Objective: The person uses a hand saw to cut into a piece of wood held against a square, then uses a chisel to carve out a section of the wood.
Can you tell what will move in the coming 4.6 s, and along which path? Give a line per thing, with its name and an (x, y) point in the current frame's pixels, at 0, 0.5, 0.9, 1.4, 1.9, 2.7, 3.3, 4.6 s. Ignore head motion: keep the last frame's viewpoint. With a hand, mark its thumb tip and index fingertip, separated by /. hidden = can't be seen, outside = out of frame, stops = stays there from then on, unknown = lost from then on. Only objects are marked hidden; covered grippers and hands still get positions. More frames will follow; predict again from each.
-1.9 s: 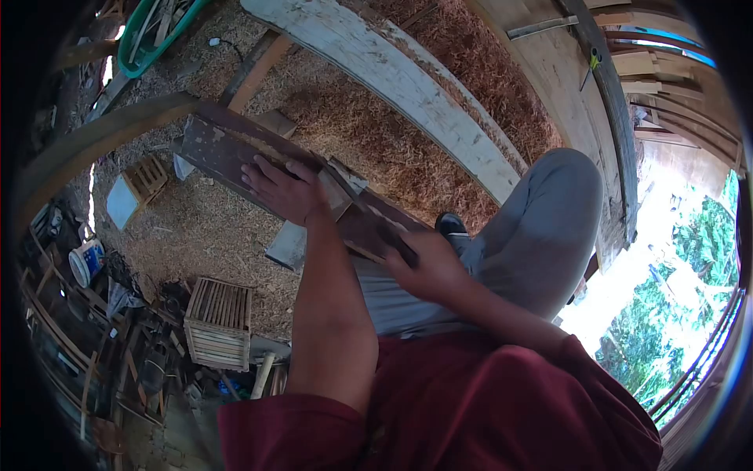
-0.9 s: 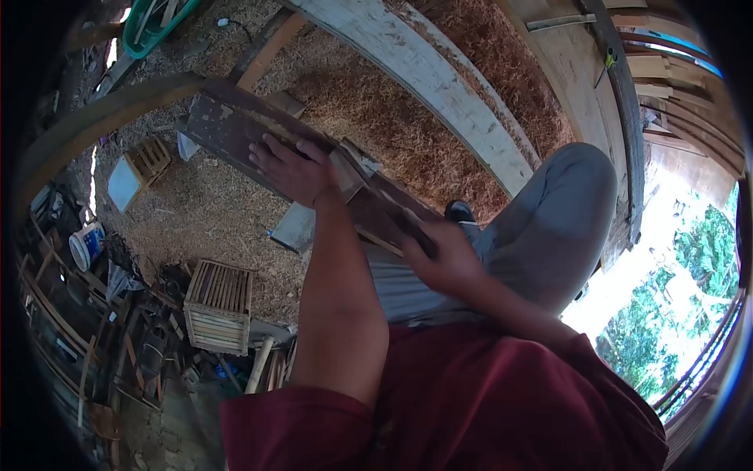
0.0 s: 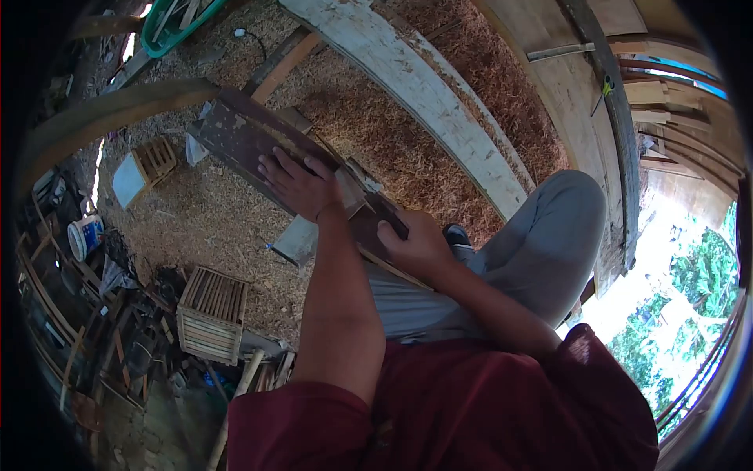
hand saw with dark handle: (369, 197) (404, 224) (390, 214) (381, 211) (381, 214) (371, 202) (365, 194) (377, 213)
right hand: (386, 229)/(397, 235) (410, 257)/(412, 252) (402, 250)/(408, 252) (394, 240)/(407, 247) (398, 243)/(409, 249) (388, 229)/(392, 235) (393, 225)/(396, 233) (393, 238)/(406, 248)

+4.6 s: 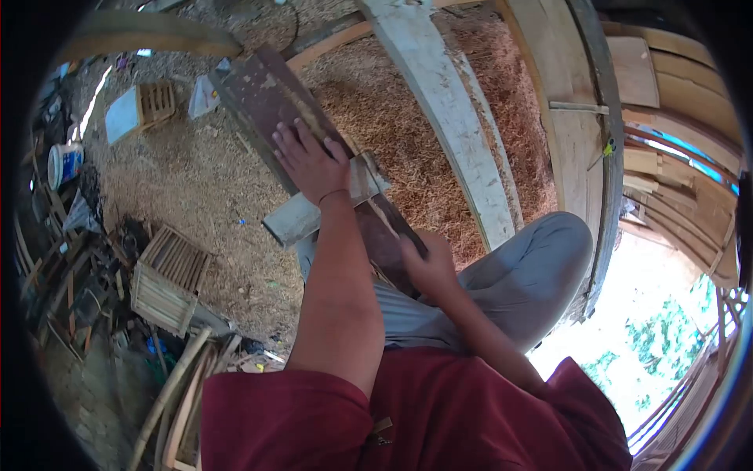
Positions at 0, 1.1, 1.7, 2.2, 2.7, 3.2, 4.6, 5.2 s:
hand saw with dark handle: (389, 210) (384, 195) (385, 192) (410, 234) (387, 190) (411, 231) (387, 199) (403, 225)
right hand: (400, 236)/(408, 250) (397, 229)/(398, 233) (396, 234)/(403, 244) (414, 265)/(416, 265) (390, 220)/(393, 226) (420, 265)/(421, 267) (396, 226)/(398, 220) (409, 253)/(412, 259)

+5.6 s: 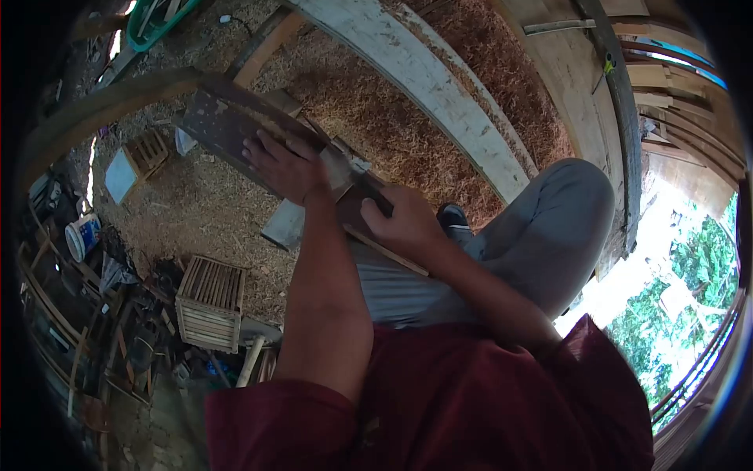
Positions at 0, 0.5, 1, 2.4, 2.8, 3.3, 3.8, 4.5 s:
hand saw with dark handle: (354, 175) (392, 210) (356, 179) (380, 197) (389, 209) (352, 178) (377, 202) (363, 181)
right hand: (375, 213)/(383, 212) (397, 237)/(402, 236) (369, 215)/(385, 218) (390, 233)/(402, 238) (389, 230)/(391, 221) (372, 204)/(387, 217) (401, 229)/(410, 242) (388, 206)/(397, 224)

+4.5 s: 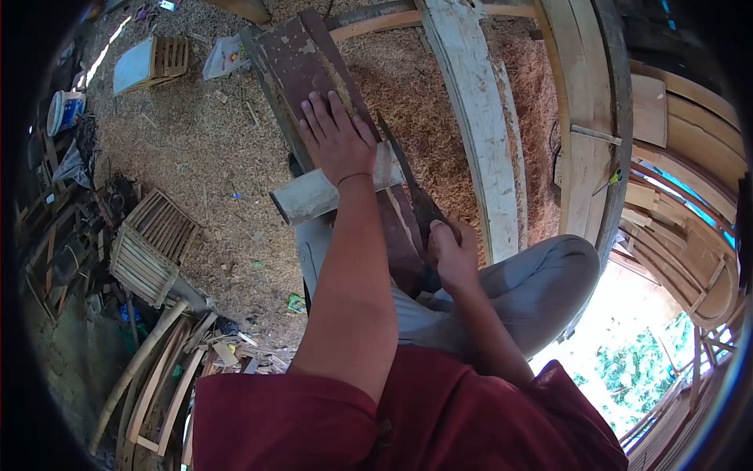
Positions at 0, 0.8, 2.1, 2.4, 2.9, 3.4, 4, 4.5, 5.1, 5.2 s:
hand saw with dark handle: (414, 188) (411, 183) (421, 214) (422, 213) (411, 182) (425, 220) (417, 190) (422, 206) (427, 222) (421, 216)
right hand: (430, 220)/(426, 239) (423, 217)/(424, 236) (428, 243)/(424, 254) (429, 249)/(419, 258) (420, 223)/(419, 233) (430, 257)/(423, 267) (424, 225)/(425, 238) (429, 234)/(427, 249) (438, 255)/(434, 269) (428, 246)/(424, 260)

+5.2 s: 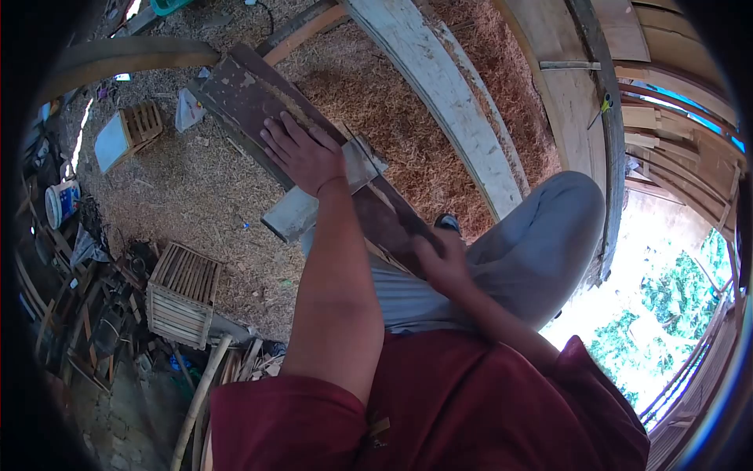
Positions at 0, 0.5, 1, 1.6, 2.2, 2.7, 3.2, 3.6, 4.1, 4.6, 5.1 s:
hand saw with dark handle: (398, 204) (381, 178) (400, 201) (479, 180) (451, 149) (409, 143) (408, 130) (414, 131) (424, 149) (428, 214) (432, 215)
short white-painted wood piece: (321, 192) (322, 192) (324, 193) (322, 193) (324, 199) (325, 199) (332, 212) (344, 207) stops
left hand: (312, 127)/(281, 113) (311, 127)/(279, 112) (311, 128)/(280, 112) (311, 127)/(281, 114) (354, 174)/(326, 146) (359, 190)/(323, 157) (352, 187)/(347, 170) (375, 191)/(364, 177) (378, 195)/(347, 173) stops
right hand: (410, 231)/(414, 245) (398, 211)/(405, 227) (409, 228)/(412, 230) (510, 241)/(514, 234) (462, 183)/(474, 176) (415, 168)/(431, 173) (409, 155)/(416, 168) (414, 154)/(421, 164) (425, 178)/(432, 180) (448, 246)/(454, 242) (453, 242)/(458, 244)

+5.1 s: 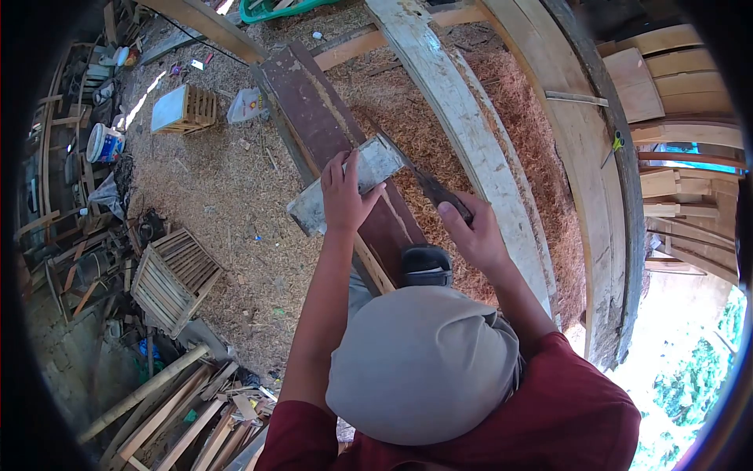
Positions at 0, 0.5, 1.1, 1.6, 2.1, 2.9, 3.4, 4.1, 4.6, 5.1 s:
hand saw with dark handle: (420, 175) (418, 179) (420, 186) (423, 185) (415, 175) (410, 168) (417, 174) (405, 152) (397, 146) (391, 152)
left hand: (380, 185)/(355, 152) (382, 185)/(355, 150) (383, 182)/(355, 146) (385, 182)/(361, 147) (386, 180)/(360, 146) (355, 141)/(338, 129) (349, 131)/(318, 119) (350, 135)/(321, 119) stops
right hand: (439, 207)/(447, 221) (436, 208)/(445, 221) (435, 216)/(444, 230) (437, 209)/(444, 229) (425, 189)/(436, 209) (417, 184)/(431, 176) (435, 205)/(432, 178) (413, 177)/(411, 155) (409, 171)/(407, 152) (389, 173)/(404, 155)

